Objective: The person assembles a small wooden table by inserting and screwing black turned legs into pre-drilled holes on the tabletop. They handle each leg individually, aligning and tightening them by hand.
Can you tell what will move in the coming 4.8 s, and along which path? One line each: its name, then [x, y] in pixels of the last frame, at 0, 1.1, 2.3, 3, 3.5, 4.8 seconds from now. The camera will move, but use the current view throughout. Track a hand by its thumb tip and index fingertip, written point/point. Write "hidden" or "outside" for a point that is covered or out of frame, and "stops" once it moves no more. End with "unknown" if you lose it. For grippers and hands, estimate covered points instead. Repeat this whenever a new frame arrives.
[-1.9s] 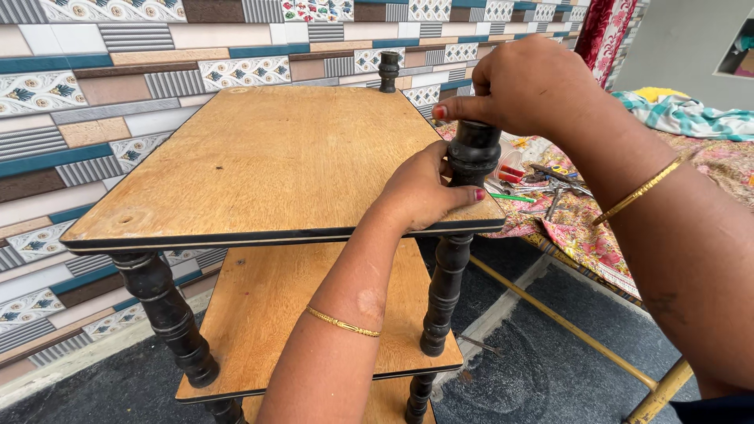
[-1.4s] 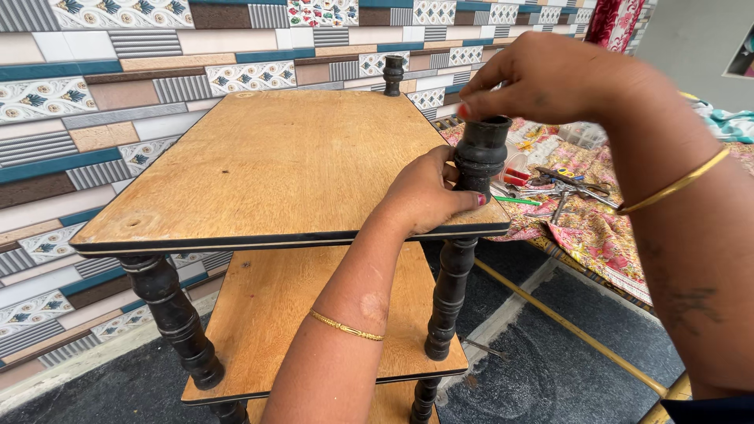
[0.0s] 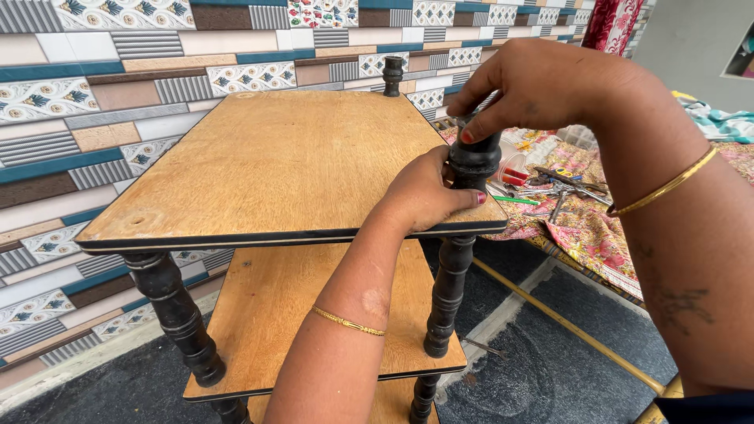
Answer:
left hand: [484, 202]/[463, 166] [479, 203]/[460, 163] [480, 202]/[464, 165] [480, 199]/[454, 157] [477, 196]/[456, 157] [477, 193]/[453, 143]
right hand: [456, 141]/[449, 118] [446, 111]/[468, 96] [446, 121]/[455, 104] [461, 131]/[487, 111] [459, 144]/[450, 118] [459, 145]/[447, 122]

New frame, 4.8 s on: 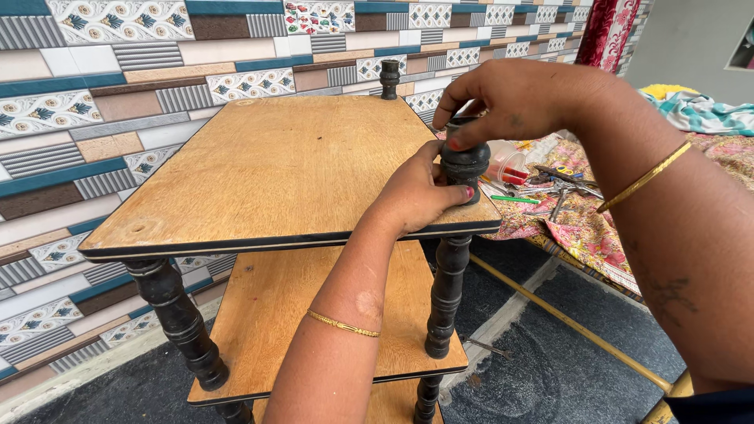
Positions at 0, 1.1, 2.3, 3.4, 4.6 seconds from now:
left hand: [471, 195]/[448, 146] [475, 199]/[443, 157] [477, 189]/[444, 134] [467, 198]/[427, 122] [474, 194]/[439, 118]
right hand: [451, 148]/[439, 125] [447, 155]/[447, 116] [440, 237]/[478, 194] [439, 235]/[482, 189] [443, 235]/[483, 190]

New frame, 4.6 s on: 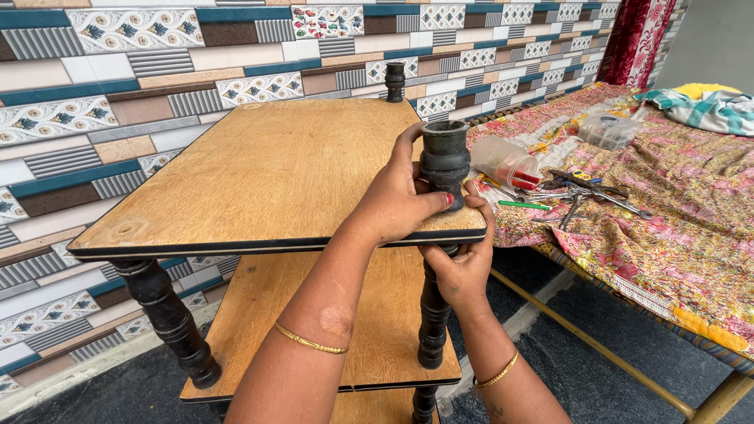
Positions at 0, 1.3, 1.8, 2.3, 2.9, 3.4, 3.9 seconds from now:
left hand: [454, 200]/[420, 120] [458, 193]/[416, 123] [453, 174]/[436, 128] [468, 159]/[431, 112] [451, 181]/[436, 117] [459, 200]/[428, 134] [458, 200]/[423, 135]

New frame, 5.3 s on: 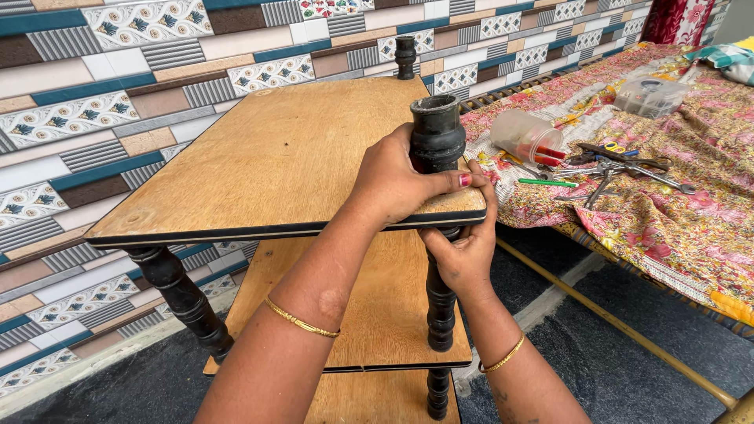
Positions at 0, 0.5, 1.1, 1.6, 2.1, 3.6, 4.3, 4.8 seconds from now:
left hand: [459, 184]/[436, 147] [461, 181]/[432, 141] [466, 166]/[427, 138] [465, 170]/[424, 128] [463, 177]/[446, 129] [453, 181]/[448, 139] [487, 94]/[461, 85] [456, 112]/[464, 88]
right hand: [424, 225]/[474, 171] [421, 226]/[480, 173] [418, 230]/[433, 214] stops

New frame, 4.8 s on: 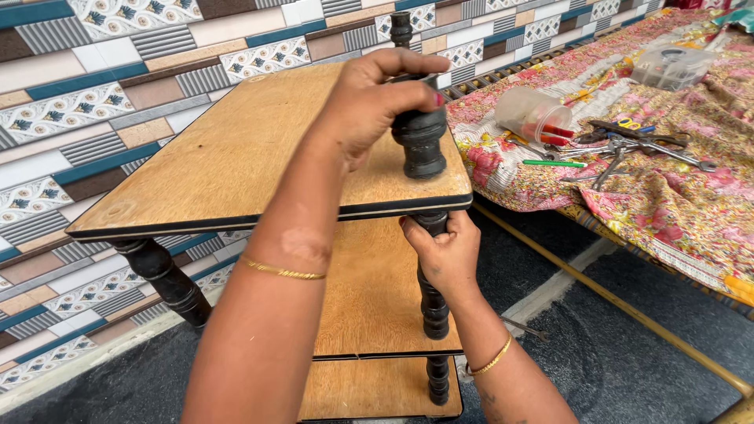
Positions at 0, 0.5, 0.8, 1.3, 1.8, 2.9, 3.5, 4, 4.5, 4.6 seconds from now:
left hand: [437, 95]/[445, 68] [464, 76]/[448, 63] [442, 91]/[447, 77] [491, 71]/[463, 83] [454, 100]/[432, 65] [415, 31]/[443, 74] [377, 32]/[430, 80] [372, 31]/[416, 82] [407, 22]/[441, 71] [417, 23]/[444, 69]

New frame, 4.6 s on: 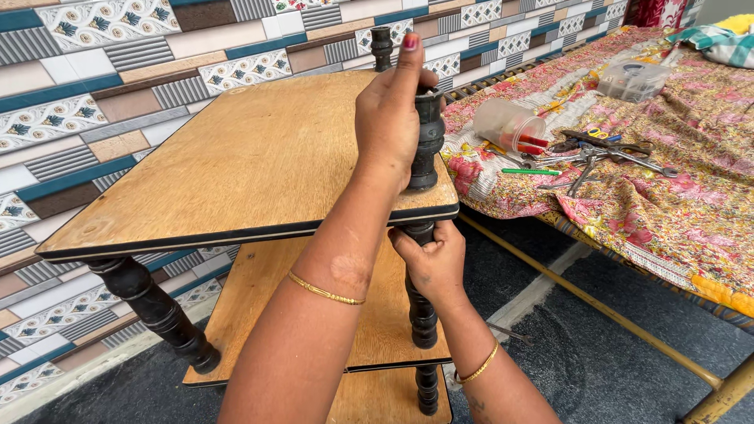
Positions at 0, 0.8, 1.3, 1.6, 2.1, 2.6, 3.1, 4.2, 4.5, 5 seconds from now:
short black turned leg: [425, 138] [424, 139] [409, 139] [414, 137] [412, 141] [412, 139] [408, 141] [418, 141] stops
left hand: [411, 43]/[435, 86] [433, 47]/[429, 79] [438, 78]/[432, 86] [455, 101]/[429, 97] [452, 100]/[446, 93] [418, 109]/[378, 22] [406, 39]/[438, 88] [409, 82]/[439, 85] [436, 183]/[384, 142] [424, 223]/[380, 190]
right hand: [395, 231]/[405, 212] [394, 232]/[406, 212] [395, 233]/[404, 216] [394, 233]/[404, 213] [394, 233]/[406, 214] [396, 233]/[407, 215] [395, 233]/[405, 216] [394, 235]/[404, 216] [405, 244]/[411, 218] [425, 123]/[423, 44]

